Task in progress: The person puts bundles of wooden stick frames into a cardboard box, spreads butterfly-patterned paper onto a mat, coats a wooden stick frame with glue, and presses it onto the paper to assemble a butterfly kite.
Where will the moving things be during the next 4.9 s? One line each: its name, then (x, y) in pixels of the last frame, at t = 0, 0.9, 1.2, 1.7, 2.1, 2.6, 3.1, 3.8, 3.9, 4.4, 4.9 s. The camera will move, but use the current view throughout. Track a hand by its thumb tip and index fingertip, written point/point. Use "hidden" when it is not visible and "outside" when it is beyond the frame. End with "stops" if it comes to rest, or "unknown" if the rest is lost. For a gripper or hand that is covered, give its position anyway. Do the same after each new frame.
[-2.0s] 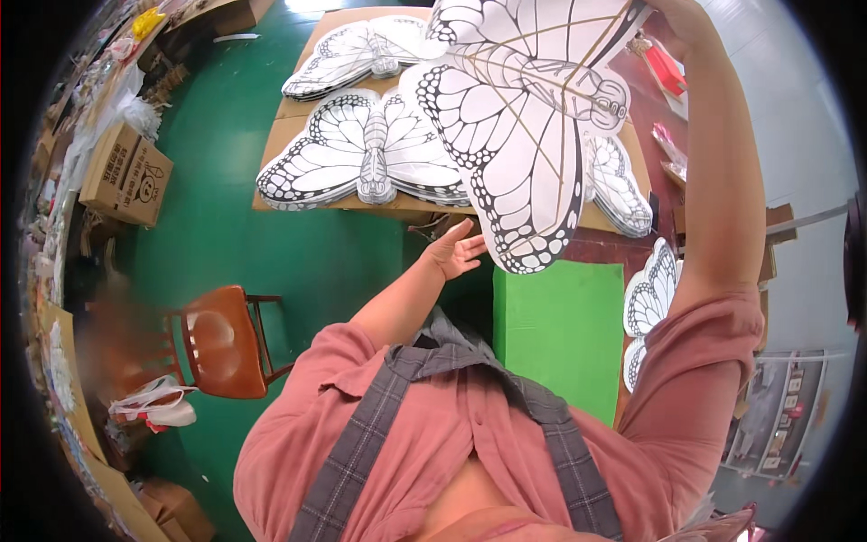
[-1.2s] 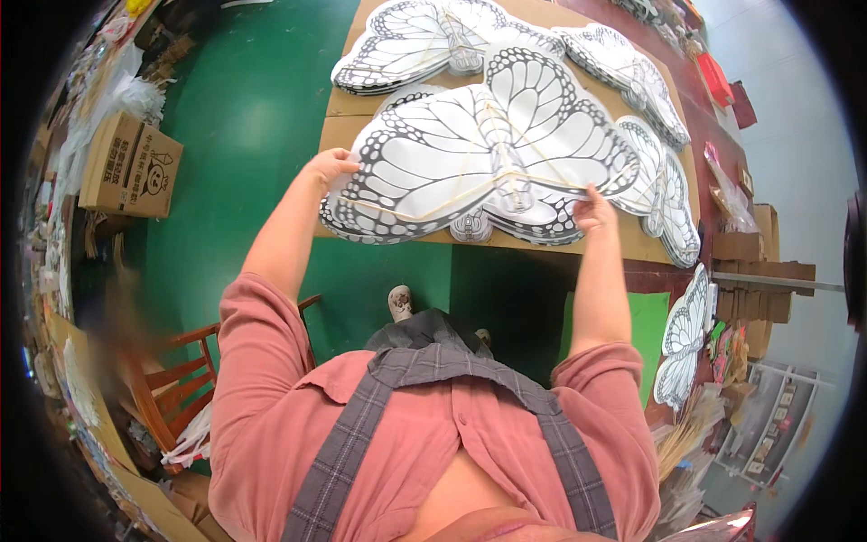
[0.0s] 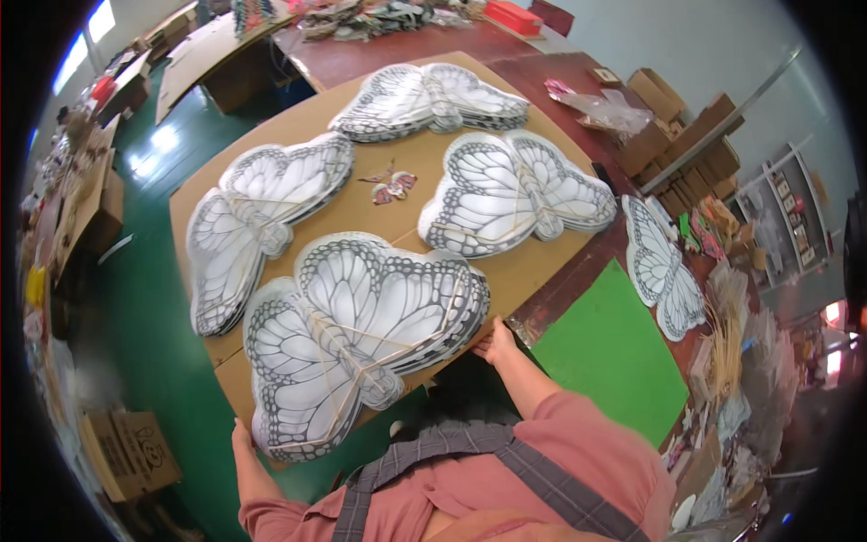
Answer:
white butterfly paper kite: (345, 346) (349, 352) (348, 340) (349, 353) (357, 362) (365, 352) (361, 342) (368, 319) (372, 325) (398, 340) (398, 340)
large cardboard sheet with butterfly kite stacks: (386, 217) (386, 228) (385, 211) (380, 216) (380, 223) (393, 220) (385, 217) (439, 203) (439, 199) (410, 169) (410, 169)
left hand: (235, 415)/(252, 420) (240, 423)/(249, 424) (236, 402)/(249, 406) (243, 424)/(256, 426) (254, 430)/(273, 429) (260, 423)/(273, 421) (251, 407)/(270, 412) (312, 526)/(314, 524) (353, 541)/(353, 541) (455, 541)/outside (485, 538)/(492, 539)
right hand: (501, 314)/(479, 328) (497, 315)/(485, 320) (496, 304)/(485, 308) (501, 320)/(490, 325) (509, 331)/(500, 335) (500, 324)/(486, 322) (495, 302)/(482, 301) (505, 276)/(491, 279) (511, 282)/(500, 290) (480, 431)/(473, 421) (513, 388)/(514, 383)

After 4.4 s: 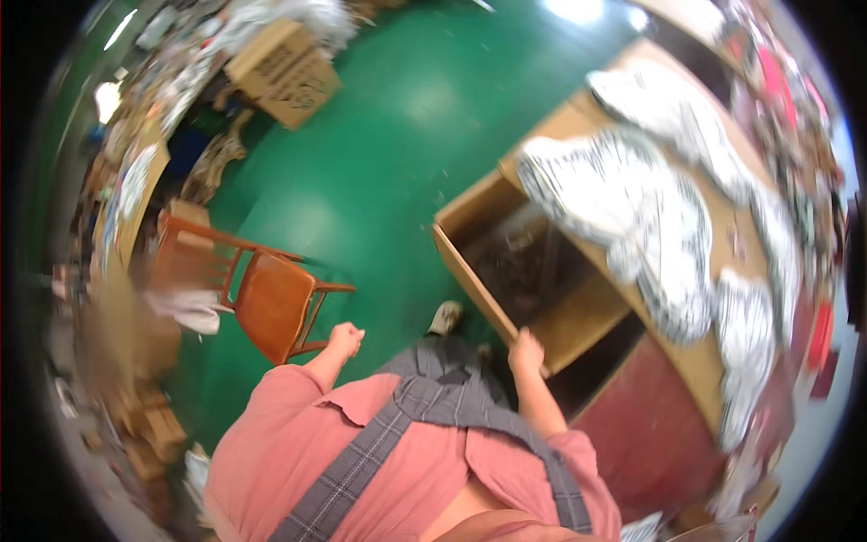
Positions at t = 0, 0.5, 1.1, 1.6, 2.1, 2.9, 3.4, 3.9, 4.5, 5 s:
left hand: (363, 332)/(359, 337) (354, 366)/(351, 373) (318, 298)/(318, 302) (307, 202)/(309, 207) (292, 171)/(294, 175) (325, 103)/(326, 109) (351, 22)/(350, 28) (379, 12)/(377, 16) (366, 14)/(367, 15) (357, 16)/(354, 19)
right hand: (510, 343)/(522, 334) (548, 371)/(551, 372) (521, 324)/(532, 325) (525, 223)/(538, 224) (458, 98)/(466, 102) (478, 8)/(480, 11) (489, 39)/(493, 42) (447, 4)/(448, 8) (403, 15)/(403, 16) (387, 11)/(384, 13)

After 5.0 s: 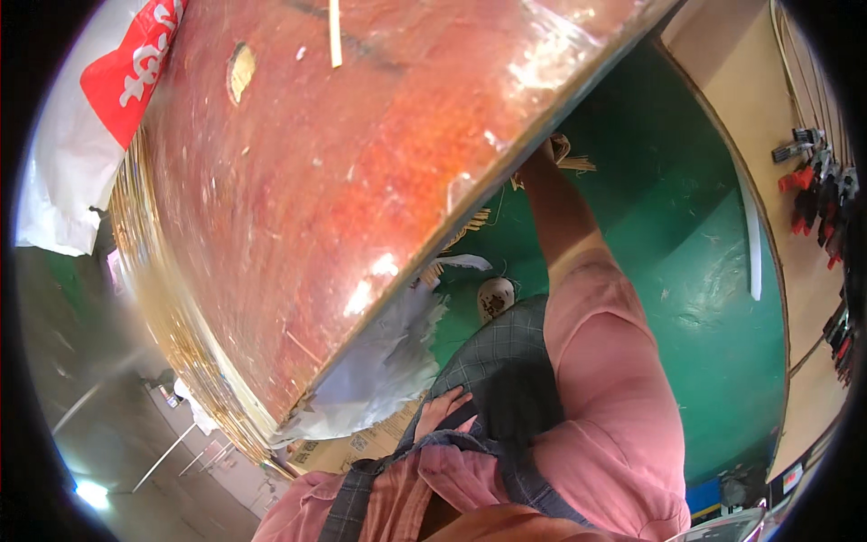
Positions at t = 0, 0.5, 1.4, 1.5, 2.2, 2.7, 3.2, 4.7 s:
tied bundle of wooden stick frames: (558, 152) (606, 258) (622, 275) (613, 272) (611, 285) (606, 286) (620, 286) (607, 280)
large tied bundle of wooden stick frames: hidden hidden (492, 146) (482, 135) (508, 193) (488, 255) (479, 236) (430, 226)
left hand: (469, 419)/(460, 393) (476, 287)/(469, 272) (472, 160)/(470, 158) (466, 146)/(462, 143) (492, 206)/(493, 199) (475, 262)/(474, 249) (450, 246)/(451, 236) (411, 240)/(402, 223)
right hand: (508, 165)/(497, 148) (613, 273)/(629, 246) (627, 299)/(645, 273) (620, 297)/(636, 271) (617, 306)/(633, 277) (617, 305)/(638, 278) (631, 303)/(650, 278) (614, 300)/(628, 275)

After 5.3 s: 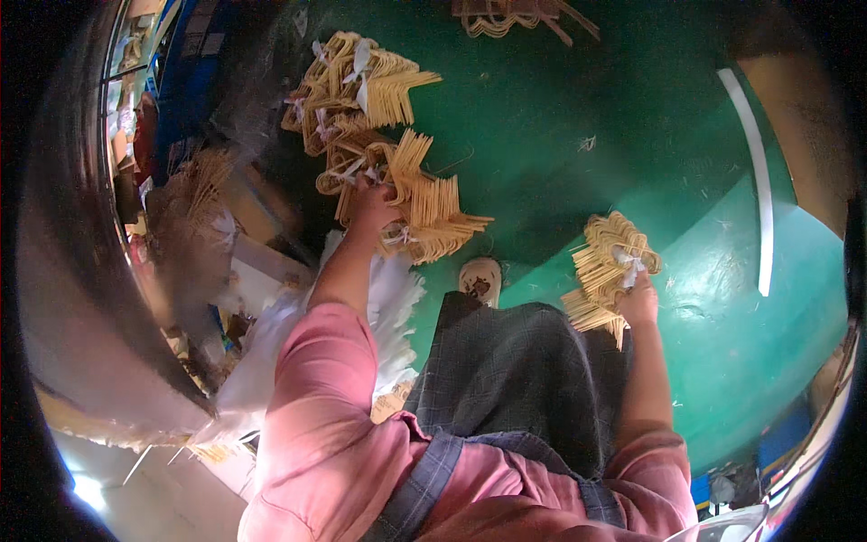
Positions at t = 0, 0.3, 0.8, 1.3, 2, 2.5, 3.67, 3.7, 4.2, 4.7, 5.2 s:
tied bundle of wooden stick frames: (610, 271) (611, 276) (612, 280) (673, 317) (664, 381) (517, 462) (475, 425) (473, 424) (476, 474) (423, 447) (424, 479)
large tied bundle of wooden stick frames: (420, 199) (421, 204) (432, 210) (532, 293) (557, 282) (606, 238) (663, 522) (654, 526) outside outside outside
left hand: (399, 212)/(394, 194) (404, 220)/(397, 198) (413, 228)/(409, 208) (516, 291)/(516, 265) (508, 250)/(521, 220) (563, 188)/(579, 143) (677, 510)/(687, 507) (668, 514)/(678, 512) outside outside outside
right hand: (618, 293)/(638, 265) (620, 300)/(641, 270) (620, 303)/(641, 271) (683, 341)/(712, 322) (646, 402)/(671, 401) (516, 469)/(521, 475) (469, 432)/(449, 423) (467, 431)/(448, 421) (468, 479)/(455, 471) (423, 446)/(420, 445) (431, 477)/(432, 473)

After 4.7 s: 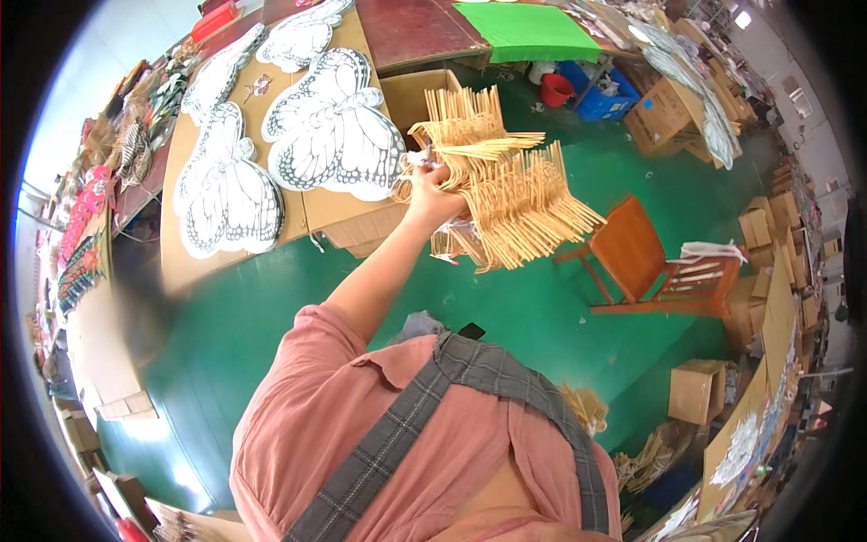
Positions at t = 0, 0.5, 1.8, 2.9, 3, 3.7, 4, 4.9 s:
tied bundle of wooden stick frames: (583, 409) (629, 329) (584, 162) (597, 168) (602, 169) (568, 133) (562, 109) (438, 129)
large tied bundle of wooden stick frames: (494, 183) (479, 138) (444, 192) (404, 219) (401, 222) (420, 228) stops
left hand: (466, 195)/(458, 175) (462, 160)/(446, 146) (430, 214)/(422, 218) (404, 230)/(386, 238) (401, 228)/(382, 238) (494, 224)/(482, 227) (472, 240)/(463, 242) (474, 226)/(470, 225)
right hand: (577, 419)/(582, 415) (612, 351)/(611, 347) (611, 192)/(609, 182) (626, 172)/(623, 169) (628, 172)/(625, 170) (599, 148)/(592, 136) (589, 105)/(583, 105) (465, 159)/(458, 160)

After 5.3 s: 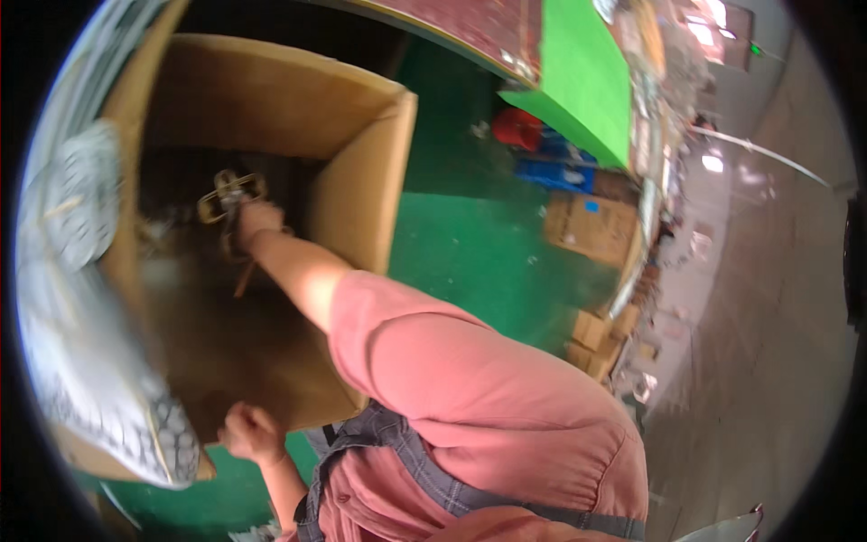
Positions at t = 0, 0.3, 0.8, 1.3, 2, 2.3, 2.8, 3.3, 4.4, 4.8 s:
tied bundle of wooden stick frames: (233, 210) (213, 215) (230, 237) (236, 211) (211, 215) (211, 215) (211, 215) (211, 215) hidden hidden
large tied bundle of wooden stick frames: (206, 289) (206, 289) (206, 289) (202, 286) (197, 282) (229, 277) hidden hidden hidden hidden
left hand: (244, 423)/(240, 418) (232, 435)/(231, 433) (296, 459)/(295, 458) (292, 458)/(290, 456) (304, 464)/(303, 464) (307, 459)/(307, 460) (329, 469)/(330, 475) (345, 477)/(346, 483) (340, 349)/(330, 348) (434, 396)/(432, 396)
right hand: (239, 248)/(240, 229) (223, 250)/(226, 223) (279, 215)/(280, 210) (275, 187)/(277, 179) (217, 312)/(219, 310) (186, 310)/(184, 303) (208, 289)/(193, 276) (185, 276)/(187, 273) (374, 220)/(366, 206) (331, 188)/(318, 170)

